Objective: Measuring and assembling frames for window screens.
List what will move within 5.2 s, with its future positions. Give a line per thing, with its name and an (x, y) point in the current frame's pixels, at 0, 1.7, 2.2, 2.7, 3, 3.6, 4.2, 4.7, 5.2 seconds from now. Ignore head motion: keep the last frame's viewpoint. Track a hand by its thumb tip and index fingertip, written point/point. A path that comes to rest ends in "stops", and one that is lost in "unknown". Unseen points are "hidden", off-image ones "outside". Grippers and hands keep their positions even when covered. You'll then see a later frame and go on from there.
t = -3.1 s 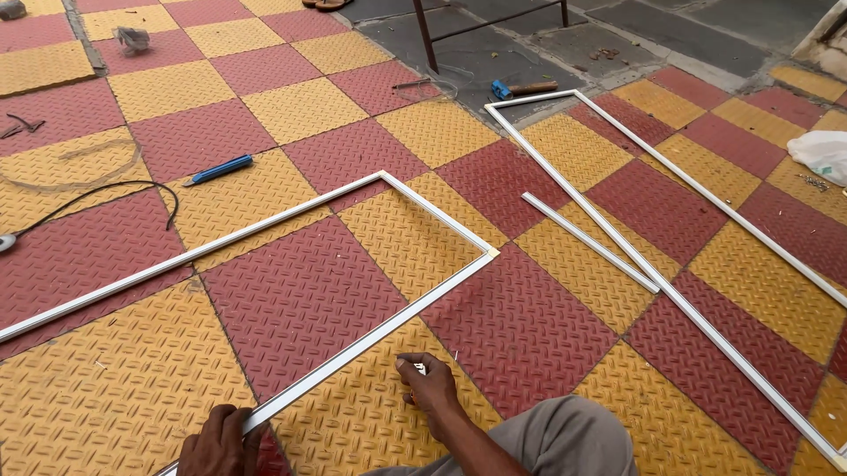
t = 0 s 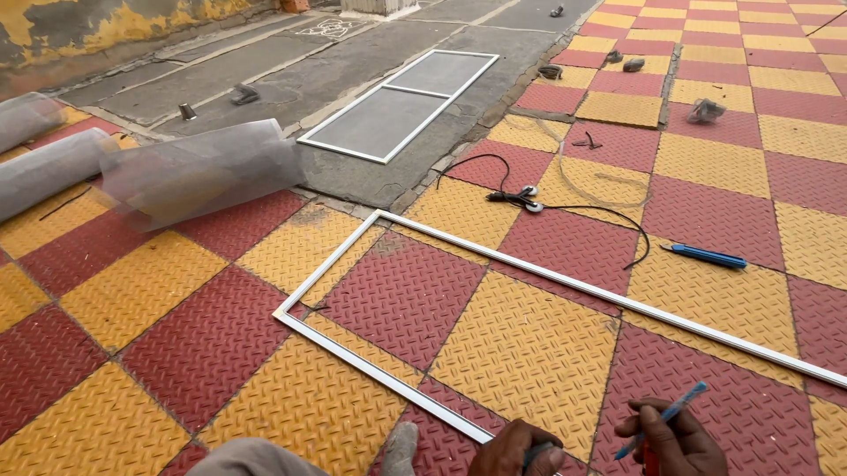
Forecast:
orange tape measure: (651, 461) (579, 367) (577, 363) (576, 358) (575, 356) (607, 409) outside outside (598, 453)
blue pen: (659, 420) (506, 191) (520, 207) (528, 209) (522, 186) (576, 322) outside stops
dark red pencil with white end: hidden hidden hidden hidden hidden (612, 371) (681, 473) outside (666, 473)
black two-wheeled spline roller: (516, 198) (516, 198) (516, 198) (521, 225) (533, 222) stops
left hand: (557, 447)/(549, 440) (487, 206)/(484, 204) (500, 207)/(500, 205) (508, 225)/(502, 216) (511, 204)/(505, 201) (584, 345)/(578, 358) outside/(620, 471) outside/(619, 470) outside/(621, 435)
right hand: (653, 410)/(638, 406) (570, 356)/(573, 340) unknown

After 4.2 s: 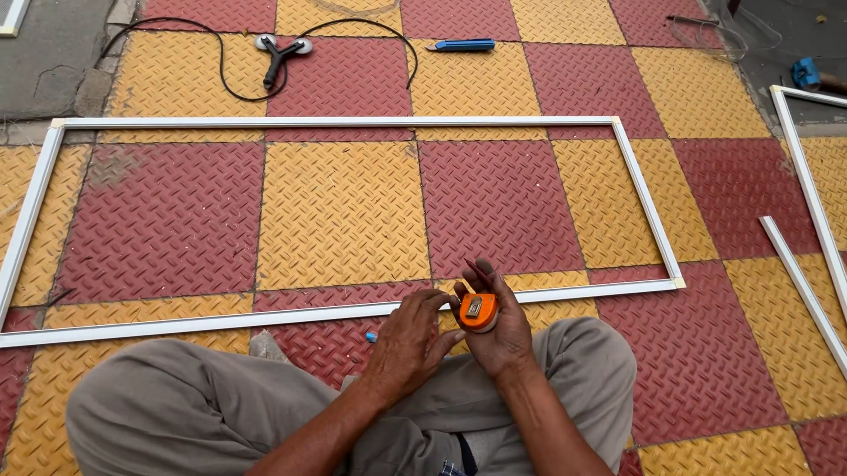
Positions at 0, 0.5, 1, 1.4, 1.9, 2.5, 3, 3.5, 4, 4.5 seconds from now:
orange tape measure: (478, 311) (436, 326) (415, 306) (349, 289) (369, 304) (374, 300) (368, 302) stops
dark red pencil with white end: (479, 276) (506, 300) (470, 290) (669, 233) (707, 271) (640, 285) (632, 284) (634, 286) (642, 262) (416, 286)
left hand: (455, 334)/(437, 301) (466, 347)/(435, 307) (440, 325)/(428, 282) (363, 288)/(347, 289) (385, 304)/(370, 303) (388, 304)/(372, 304) (383, 300)/(374, 298) (374, 301)/(373, 294) stops
right hand: (499, 278)/(481, 267) (536, 287)/(504, 293) (439, 300)/(440, 295) (652, 228)/(653, 231) (688, 267)/(698, 271) (635, 281)/(640, 269) (628, 285)/(632, 278) (628, 288)/(633, 281) (633, 264)/(635, 258) (408, 304)/(410, 292)

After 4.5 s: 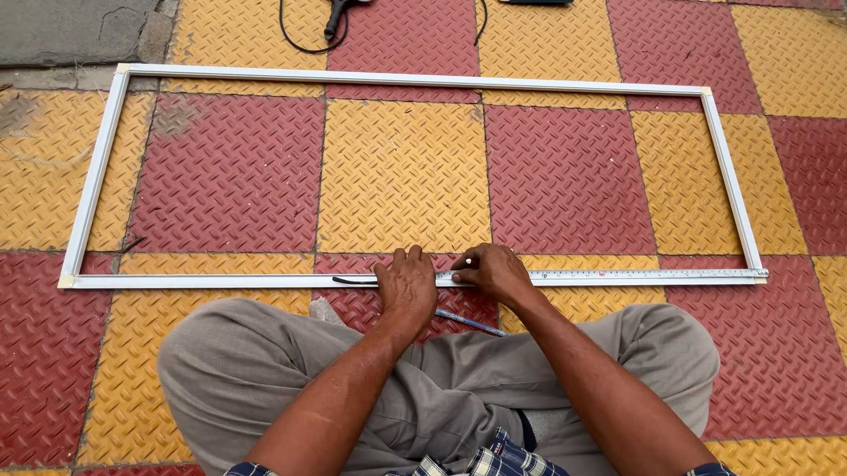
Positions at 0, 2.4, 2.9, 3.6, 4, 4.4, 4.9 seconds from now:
orange tape measure: (418, 278) (41, 276) (40, 276) (48, 272) (339, 264) (407, 270) (406, 267)
dark red pencil with white end: (466, 262) hidden hidden (477, 256) (461, 254) (456, 252) (450, 243)
left hand: (421, 279)/(421, 268) (52, 281)/(55, 270) (53, 278)/(54, 271) (78, 284)/(82, 263) (354, 274)/(340, 269) (408, 263)/(406, 259) (411, 258)/(411, 255)

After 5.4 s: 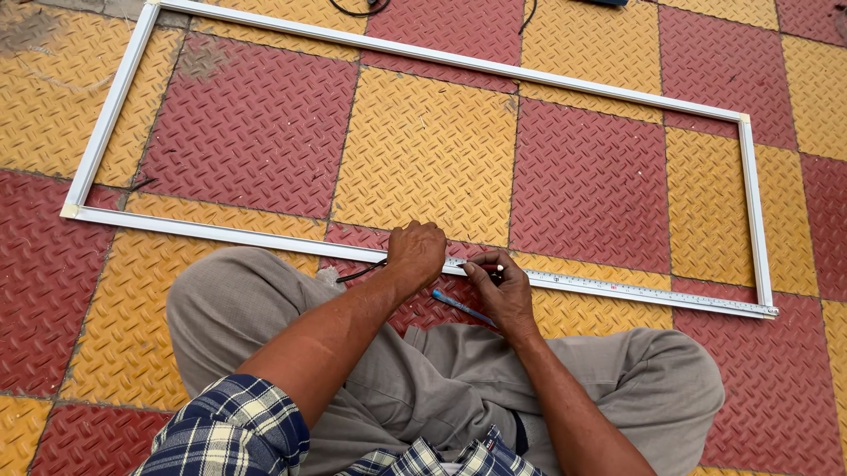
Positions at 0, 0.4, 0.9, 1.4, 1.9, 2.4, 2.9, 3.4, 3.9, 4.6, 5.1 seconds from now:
orange tape measure: (426, 259) (427, 259) (428, 259) (431, 243) (428, 242) (426, 157) (445, 52) stops
dark red pencil with white end: (484, 267) (473, 270) (473, 272) (470, 274) (472, 273) (530, 220) (533, 195) (531, 195) (537, 199) (491, 49) (486, 51)
left hand: (433, 250)/(432, 248) (434, 248)/(432, 246) (436, 245)/(436, 244) (440, 240)/(432, 234) (438, 243)/(434, 240) (446, 157)/(432, 161) (461, 61)/(448, 61) (460, 51)/(449, 50) (459, 53)/(453, 49) (446, 54)/(451, 46) (447, 50)/(452, 44)
right hand: (471, 264)/(469, 264) (467, 271)/(462, 264) (466, 272)/(461, 265) (464, 274)/(461, 267) (466, 269)/(465, 265) (526, 209)/(523, 201) (532, 185)/(532, 178) (528, 186)/(529, 177) (531, 193)/(534, 181) (484, 49)/(482, 48) (479, 49)/(479, 52)

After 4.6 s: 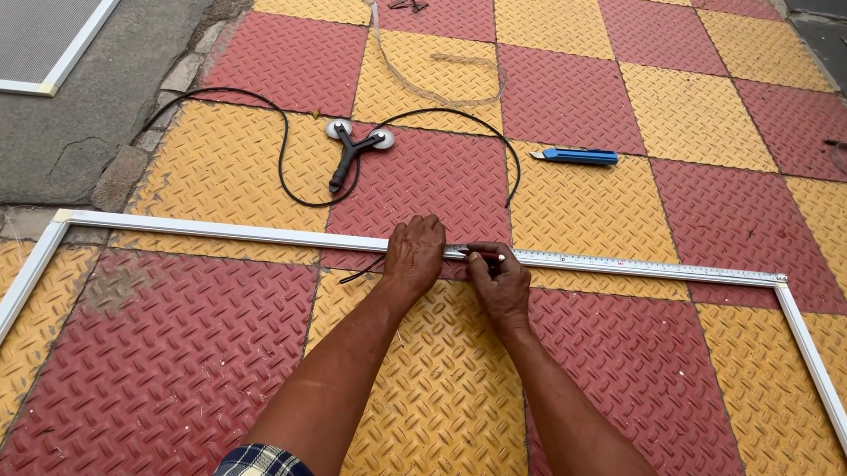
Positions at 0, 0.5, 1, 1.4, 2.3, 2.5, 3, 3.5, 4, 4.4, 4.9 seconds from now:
orange tape measure: (426, 250) (426, 248) (425, 240) (425, 237) (298, 320) (184, 446) outside outside outside outside hidden
dark red pencil with white end: (482, 254) (475, 252) (475, 253) (477, 252) (481, 255) (486, 266) outside outside outside outside hidden
left hand: (428, 252)/(433, 243) (430, 247)/(434, 241) (438, 236)/(433, 231) (439, 232)/(434, 233) (329, 272)/(322, 280) (212, 361)/(221, 366) outside outside outside outside outside
right hand: (474, 255)/(471, 250) (467, 252)/(467, 251) (466, 253)/(467, 250) (466, 251)/(467, 251) (472, 254)/(469, 251) (478, 266)/(471, 263) outside outside outside outside outside

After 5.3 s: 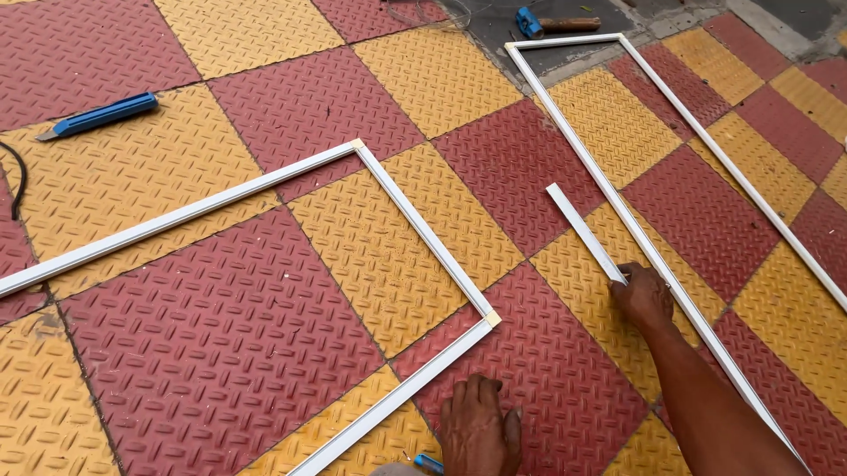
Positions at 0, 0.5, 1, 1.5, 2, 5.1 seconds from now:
short white aluminium strip: (613, 271) (459, 255) (428, 255) (428, 240) (425, 252) (56, 312)
left hand: (516, 416)/(497, 387) (477, 383)/(468, 363) (480, 372)/(470, 355) (470, 388)/(460, 351) (477, 393)/(461, 357) outside
right hand: (610, 283)/(622, 268) (451, 262)/(450, 219) (426, 257)/(420, 221) (426, 252)/(422, 217) (421, 257)/(417, 227) (152, 409)/(146, 390)

